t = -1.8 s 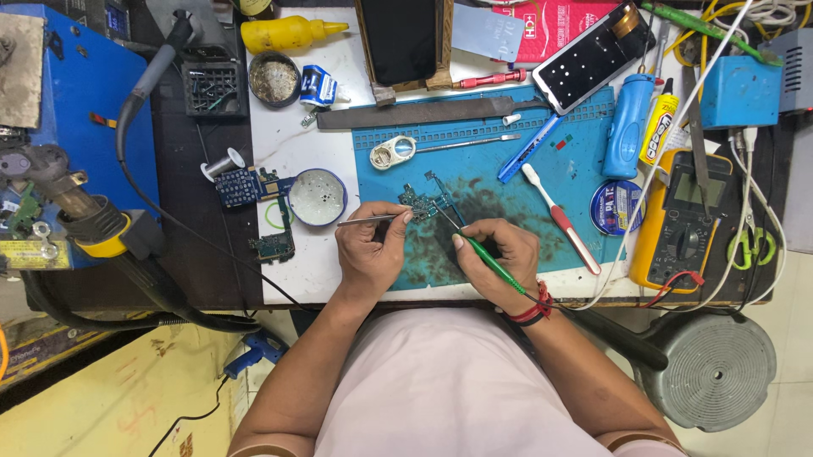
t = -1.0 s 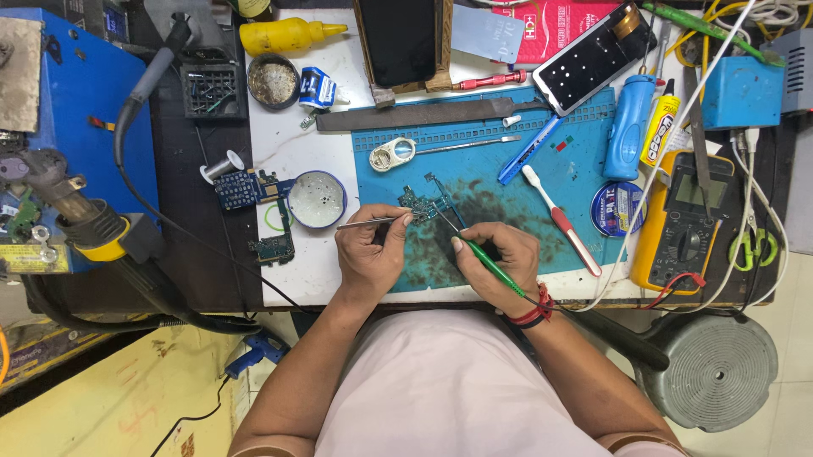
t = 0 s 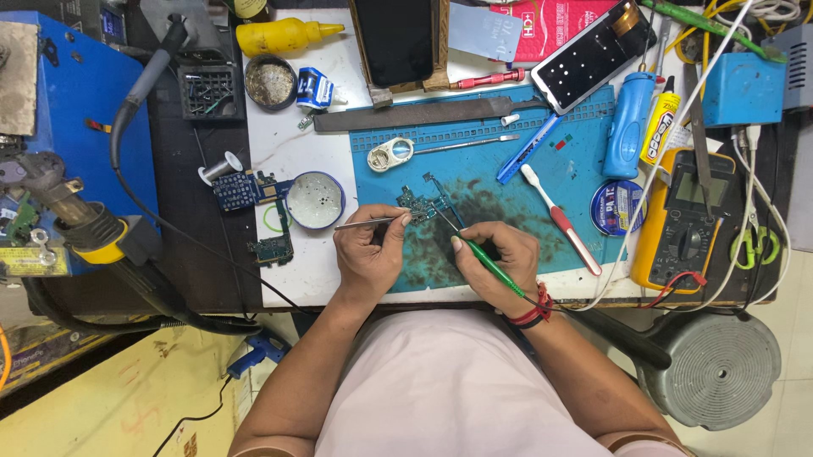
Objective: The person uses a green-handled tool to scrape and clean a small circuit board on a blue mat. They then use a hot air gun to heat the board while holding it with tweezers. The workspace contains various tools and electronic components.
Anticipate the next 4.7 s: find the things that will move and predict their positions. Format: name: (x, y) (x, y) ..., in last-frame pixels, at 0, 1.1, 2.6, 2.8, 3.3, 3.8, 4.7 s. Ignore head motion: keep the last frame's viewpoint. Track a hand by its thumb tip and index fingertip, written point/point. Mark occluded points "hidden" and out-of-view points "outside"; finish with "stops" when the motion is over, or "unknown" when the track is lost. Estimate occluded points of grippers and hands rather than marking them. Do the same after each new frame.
green-handled soldering iron: (490, 264) (493, 269) outside outside outside outside outside
metal tweezers: (367, 223) (366, 221) (374, 226) (374, 225) (380, 225) (422, 262) (506, 255)
left hand: (407, 215)/(402, 213) (407, 214)/(402, 211) (407, 221)/(399, 216) (409, 221)/(401, 216) (413, 222)/(406, 219) (448, 256)/(439, 245) (421, 228)/(405, 184)
right hand: (458, 240)/(465, 235) (461, 240)/(469, 236) outside outside outside (556, 254)/(566, 231) (487, 248)/(499, 238)

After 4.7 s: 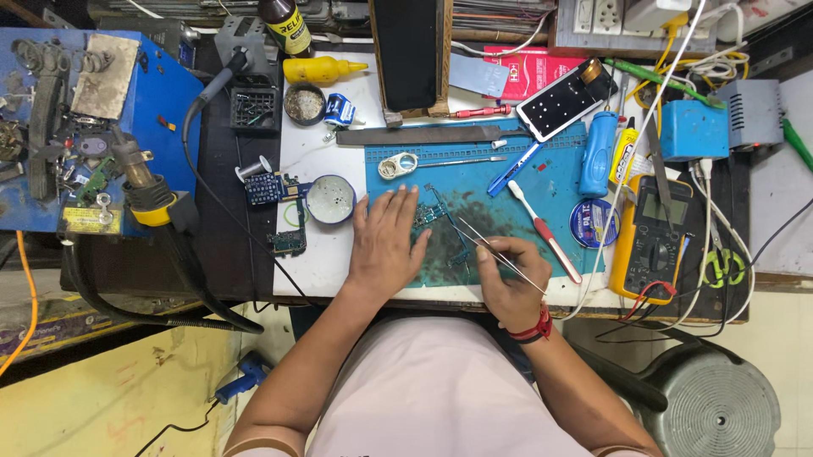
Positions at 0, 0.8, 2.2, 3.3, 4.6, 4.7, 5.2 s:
metal tweezers: (499, 256) (484, 257) (493, 255) (497, 229) (500, 233) (502, 234) (515, 232)
round blue tin of flux paste: (330, 199) (342, 202) (409, 246) (344, 160) stops
left hand: (426, 235)/(414, 194) (369, 220)/(327, 179) (431, 263)/(389, 221) (435, 241)/(428, 222) (433, 244)/(426, 225) (433, 245)/(426, 226) (431, 246)/(425, 232)
right hand: (483, 250)/(493, 242) (463, 256)/(469, 236) (475, 255)/(477, 242) (475, 224)/(478, 214) (480, 228)/(478, 217) (481, 225)/(482, 216) (494, 231)/(497, 225)

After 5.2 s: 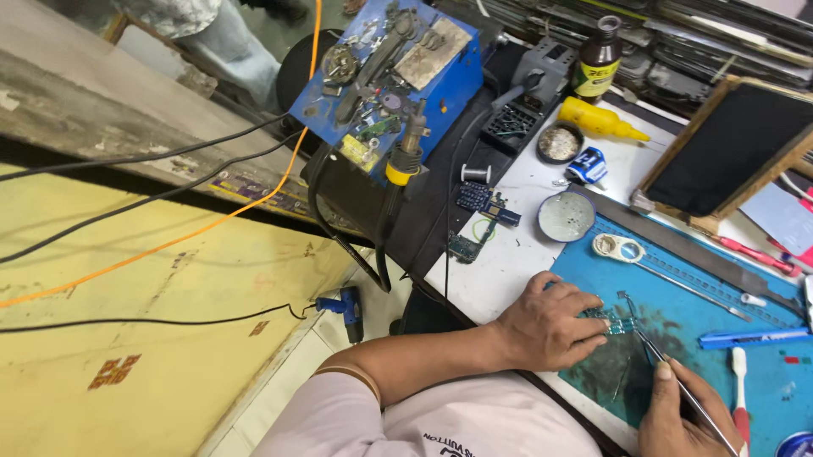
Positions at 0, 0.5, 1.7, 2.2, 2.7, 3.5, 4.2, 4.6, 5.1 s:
metal tweezers: (686, 391) (681, 388) (700, 394) (616, 401) (681, 364) (705, 415) (680, 400) (672, 399) (670, 391)
black and yellow hot air gun: (401, 170) (401, 170) (403, 131) (686, 350) (743, 357) (681, 285) (661, 287) (665, 292) (668, 293)
small teal circuit board: (616, 324) (634, 327) stops
left hand: (599, 345)/(601, 328) (569, 354)/(579, 328) (412, 210)/(385, 190) (588, 377)/(585, 349) (585, 408)/(582, 365) (721, 205)/(703, 207) (676, 220)/(656, 232) (681, 231)/(658, 239) (688, 239)/(665, 247)
right hand: (661, 372)/(667, 369) (667, 372)/(679, 364) (681, 376)/(697, 365) (597, 376)/(612, 387) (624, 347)/(678, 348) (683, 395)/(699, 381) (657, 383)/(674, 373) (653, 381)/(670, 372) (649, 377)/(670, 368)

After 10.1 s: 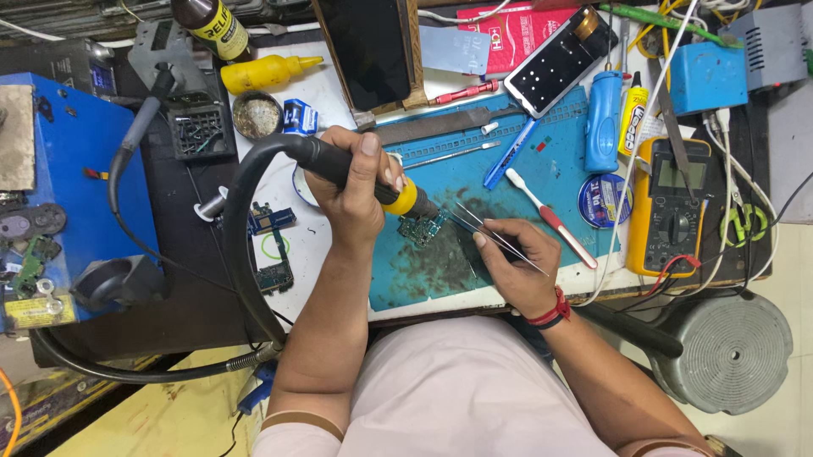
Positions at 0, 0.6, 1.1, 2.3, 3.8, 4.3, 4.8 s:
black and yellow hot air gun: (400, 197) (401, 199) (400, 199) (387, 258) (393, 275) stops
left hand: (370, 141)/(368, 157) (364, 146)/(364, 162) (363, 147)/(363, 163) (338, 324)/(359, 279) (363, 309)/(370, 292) stops

